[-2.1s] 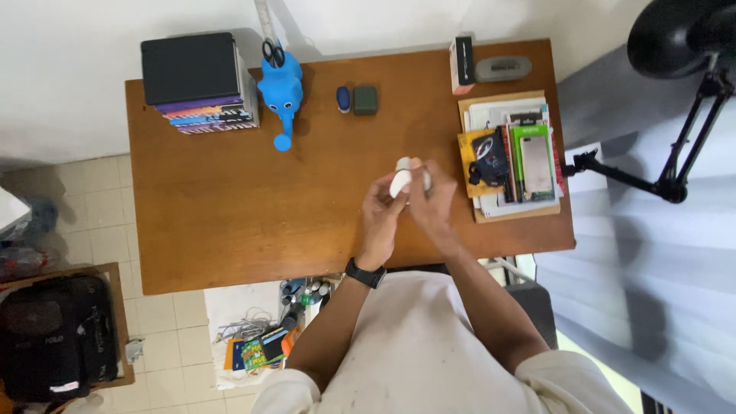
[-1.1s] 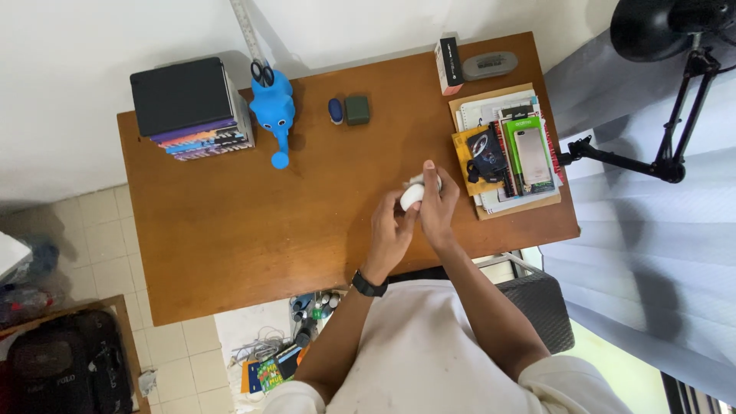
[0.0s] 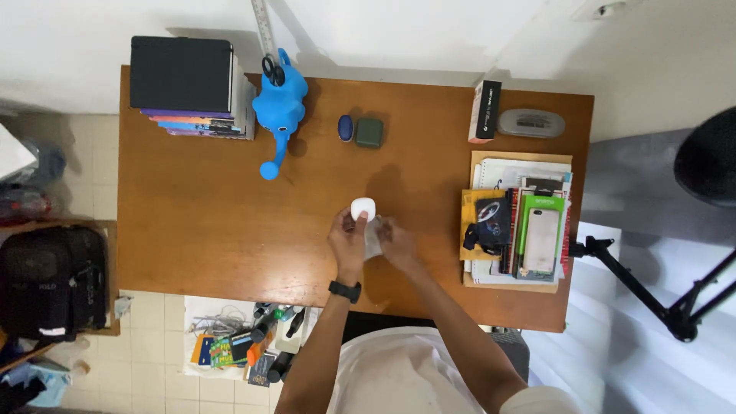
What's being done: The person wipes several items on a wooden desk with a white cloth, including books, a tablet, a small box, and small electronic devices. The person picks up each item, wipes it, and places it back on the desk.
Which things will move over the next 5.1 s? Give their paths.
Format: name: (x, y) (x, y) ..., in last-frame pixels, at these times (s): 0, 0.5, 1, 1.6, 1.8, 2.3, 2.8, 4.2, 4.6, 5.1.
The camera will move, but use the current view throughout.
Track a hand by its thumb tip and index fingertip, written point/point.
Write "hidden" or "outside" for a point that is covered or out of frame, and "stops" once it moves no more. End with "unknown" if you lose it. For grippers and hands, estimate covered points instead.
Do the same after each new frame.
white earbud case: (362, 209) (382, 158) (370, 128) stops
white cloth: (373, 238) (372, 238) (372, 238) (372, 238) (372, 238) (372, 238) (372, 238) (372, 238) (360, 234) (361, 289)
small dark bottle with black cap: (296, 323) (296, 323) (296, 323) (296, 323) (296, 323) (296, 323) (292, 327) (306, 354) (337, 319) (377, 312)
left hand: (363, 213)/(353, 209) (380, 163)/(366, 158) (380, 140)/(364, 134) (369, 175)/(353, 165) (351, 240)/(342, 226) (316, 357)/(315, 349) (293, 366)/(290, 353) (288, 341)/(299, 341) (318, 308)/(327, 310) (400, 327)/(377, 284)
right hand: (378, 228)/(379, 223) (384, 175)/(387, 144) (376, 145)/(371, 112) (376, 149)/(384, 117) (371, 201)/(365, 182) (291, 357)/(283, 355) (292, 342)/(285, 330) (297, 392)/(288, 359) (358, 254)/(355, 232) (365, 301)/(362, 292)

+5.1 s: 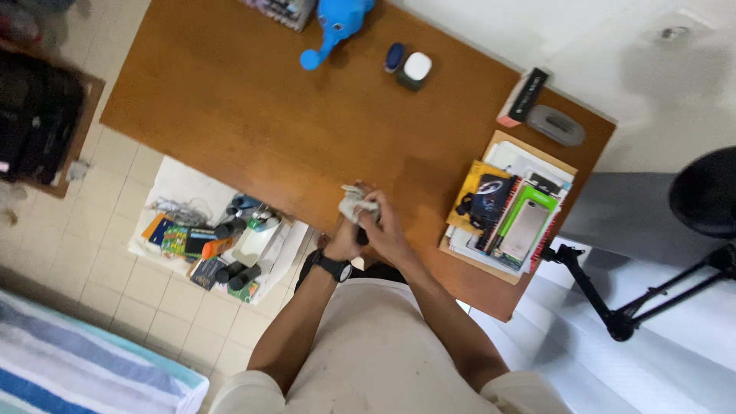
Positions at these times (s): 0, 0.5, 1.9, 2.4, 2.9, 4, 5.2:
white cloth: (358, 204) (413, 185) (413, 142) (406, 190) (364, 152) (361, 167) (361, 167)
small dark bottle with black cap: (362, 232) (393, 214) (404, 165) (400, 172) (378, 142) (404, 137) (424, 99)
left hand: (384, 246)/(376, 202) (418, 175)/(425, 194) (406, 168)/(406, 145) (408, 173)/(403, 150) (383, 157)/(379, 150) (412, 124)/(419, 104) (431, 79)/(421, 75)
right hand: (361, 209)/(362, 201) (417, 189)/(415, 179) (417, 169)/(426, 149) (422, 163)/(408, 156) (385, 163)/(386, 147) (401, 152)/(416, 132) (420, 92)/(436, 90)

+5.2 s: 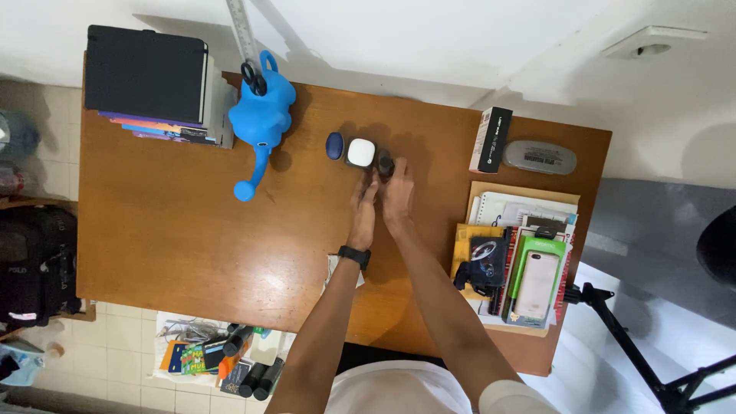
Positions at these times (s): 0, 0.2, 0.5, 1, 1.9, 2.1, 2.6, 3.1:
left hand: (377, 176)/(368, 164) (378, 175)/(368, 165) (381, 175)/(371, 164) (375, 181)/(367, 168) (347, 264)/(348, 247) (351, 257)/(352, 243) (351, 246)/(350, 232) (367, 180)/(353, 162)
right hand: (376, 171)/(392, 163) (373, 172)/(391, 157) (374, 171)/(390, 151) (376, 178)/(395, 150) (367, 177)/(384, 137) (367, 171)/(380, 136) (370, 170)/(377, 134) (370, 170)/(377, 140)

